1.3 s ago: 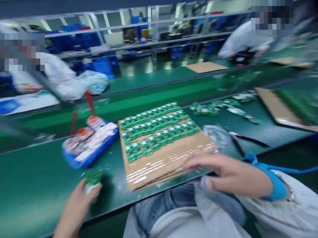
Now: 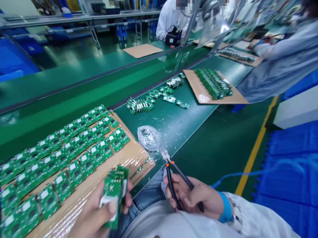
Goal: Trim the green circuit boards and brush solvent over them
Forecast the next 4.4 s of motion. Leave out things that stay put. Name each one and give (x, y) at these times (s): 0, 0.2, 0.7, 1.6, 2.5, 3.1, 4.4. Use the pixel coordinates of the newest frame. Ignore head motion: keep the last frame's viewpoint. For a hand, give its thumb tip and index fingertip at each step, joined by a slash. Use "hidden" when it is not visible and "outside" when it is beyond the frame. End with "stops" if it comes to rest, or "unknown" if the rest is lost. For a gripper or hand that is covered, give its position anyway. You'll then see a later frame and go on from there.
black and orange cutting pliers: (175, 175) (177, 179) (165, 160) (163, 151) (170, 148) (170, 149) (182, 154)
stack of green circuit boards: (114, 194) (129, 181) (138, 174) (144, 169) (149, 175) (152, 176) (162, 181)
left hand: (120, 196)/(127, 185) (137, 185)/(135, 171) (152, 179)/(141, 157) (153, 172)/(147, 159) (157, 184)/(152, 161) (157, 185)/(155, 160) (169, 195)/(162, 163)
right hand: (191, 204)/(168, 181) (195, 206)/(166, 181) (174, 166)/(165, 146) (175, 158)/(166, 146) (179, 160)/(172, 145) (181, 157)/(172, 147) (197, 161)/(185, 148)

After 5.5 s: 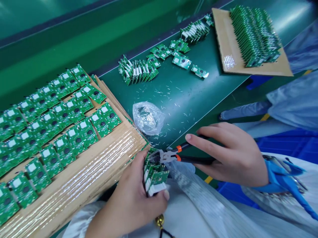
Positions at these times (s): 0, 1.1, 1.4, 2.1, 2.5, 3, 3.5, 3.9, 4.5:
black and orange cutting pliers: (182, 154) (186, 147) (188, 154) (188, 156) (188, 155) (185, 153) (182, 153) (180, 150) (180, 149)
stack of green circuit boards: (156, 173) (153, 169) (153, 176) (153, 182) (154, 180) (154, 180) (154, 177) (156, 173) (158, 169)
left hand: (162, 187)/(157, 149) (164, 184)/(160, 155) (162, 192)/(159, 157) (157, 196)/(150, 152) (159, 196)/(149, 154) (159, 194)/(149, 155) (158, 189)/(150, 152) (160, 184)/(150, 150) (164, 180)/(154, 148)
right hand: (193, 152)/(181, 138) (195, 154)/(186, 132) (196, 155)/(189, 135) (196, 155)/(190, 136) (200, 152)/(192, 136) (200, 150)/(187, 137) (196, 151)/(187, 135) (191, 151)/(184, 134) (190, 151)/(183, 135)

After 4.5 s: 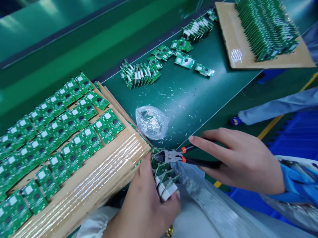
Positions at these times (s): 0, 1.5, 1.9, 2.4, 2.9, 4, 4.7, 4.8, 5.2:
black and orange cutting pliers: (187, 155) (192, 155) (192, 156) (188, 154) (192, 150) (186, 160) (185, 159) (191, 160) (201, 104)
stack of green circuit boards: (164, 176) (160, 188) (161, 189) (164, 184) (160, 178) (161, 187) (164, 181) (166, 185) (153, 196)
left hand: (171, 189)/(159, 154) (169, 203)/(156, 163) (169, 207)/(156, 163) (174, 198)/(162, 160) (174, 196)/(162, 161) (174, 202)/(157, 164) (178, 197)/(172, 169) (179, 205)/(174, 171) (161, 211)/(151, 171)
right hand: (198, 156)/(189, 140) (202, 156)/(198, 137) (201, 157)/(198, 138) (198, 155)/(193, 140) (201, 157)/(193, 133) (200, 158)/(192, 143) (200, 164)/(185, 148) (206, 172)/(187, 150) (200, 117)/(208, 97)

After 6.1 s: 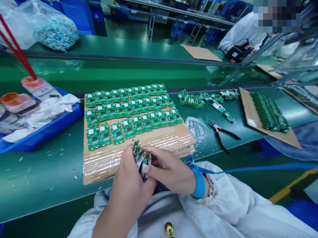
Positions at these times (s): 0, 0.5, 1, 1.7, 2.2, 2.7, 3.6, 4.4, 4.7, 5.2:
stack of green circuit boards: (141, 160) (130, 160) (147, 152) (151, 150) (162, 149) (159, 149) (158, 151) (160, 146) (161, 147) (156, 147)
green circuit board: hidden (142, 165) (166, 153) (183, 131) (185, 130) stops
green circuit board: hidden hidden hidden hidden (172, 145) (178, 133) (173, 132) (176, 131) stops
green circuit board: hidden hidden hidden hidden hidden hidden hidden hidden (166, 147) (173, 151)
left hand: (149, 168)/(140, 148) (139, 162)/(134, 148) (158, 153)/(149, 147) (160, 150)/(151, 146) (171, 151)/(159, 137) (167, 149)/(156, 139) (164, 151)/(155, 139) (161, 155)/(155, 137) (165, 153)/(160, 137) (161, 149)/(157, 138)
right hand: (144, 169)/(136, 154) (138, 162)/(133, 149) (164, 149)/(163, 154) (187, 129)/(184, 126) (166, 149)/(175, 154) (179, 133)/(181, 136) (171, 135)/(173, 129) (156, 153)/(167, 153) (163, 150)/(159, 140) (172, 150)/(162, 135)

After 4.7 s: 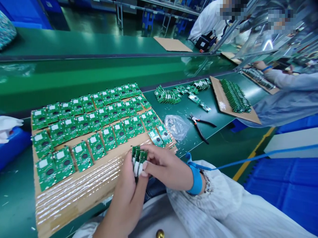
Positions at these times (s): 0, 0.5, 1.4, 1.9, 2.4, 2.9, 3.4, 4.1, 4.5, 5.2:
stack of green circuit boards: (139, 162) (134, 163) (132, 165) (133, 160) (125, 159) (124, 161) (123, 157) (120, 153) (118, 150) (118, 150)
green circuit board: (143, 163) (151, 165) (145, 141) stops
green circuit board: hidden hidden hidden (135, 159) (141, 155) (142, 149) (140, 149) (137, 146) stops
left hand: (144, 168)/(137, 148) (138, 165)/(135, 150) (130, 170)/(125, 154) (137, 167)/(129, 150) (127, 164)/(125, 151) (123, 168)/(118, 153) (126, 163)/(125, 160) unknown
right hand: (141, 167)/(137, 153) (151, 163)/(139, 146) (147, 154)/(142, 151) (129, 171)/(136, 153) (142, 152)/(136, 145) (142, 151)/(136, 144) (146, 163)/(142, 157) (183, 133)/(178, 133) (219, 105)/(209, 109) (219, 103)/(209, 107)

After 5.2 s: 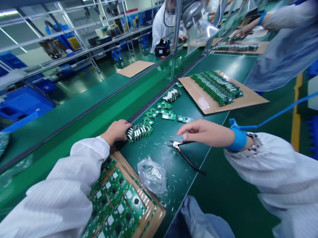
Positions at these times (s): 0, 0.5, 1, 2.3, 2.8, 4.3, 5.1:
stack of green circuit boards: (133, 134) (131, 137) (130, 139) (130, 138) (128, 135) (155, 150) (155, 146)
left hand: (129, 135)/(130, 128) (126, 135)/(131, 136) (131, 134)/(126, 134) (135, 132)/(131, 131) (133, 134)/(128, 131) (153, 154)/(153, 141) (154, 150)/(152, 144)
right hand: (181, 136)/(178, 138) (180, 146)/(175, 145) (182, 154)/(176, 151) (190, 161)/(181, 157) (190, 163)/(182, 159) (159, 157)/(158, 151) (158, 153)/(160, 152)

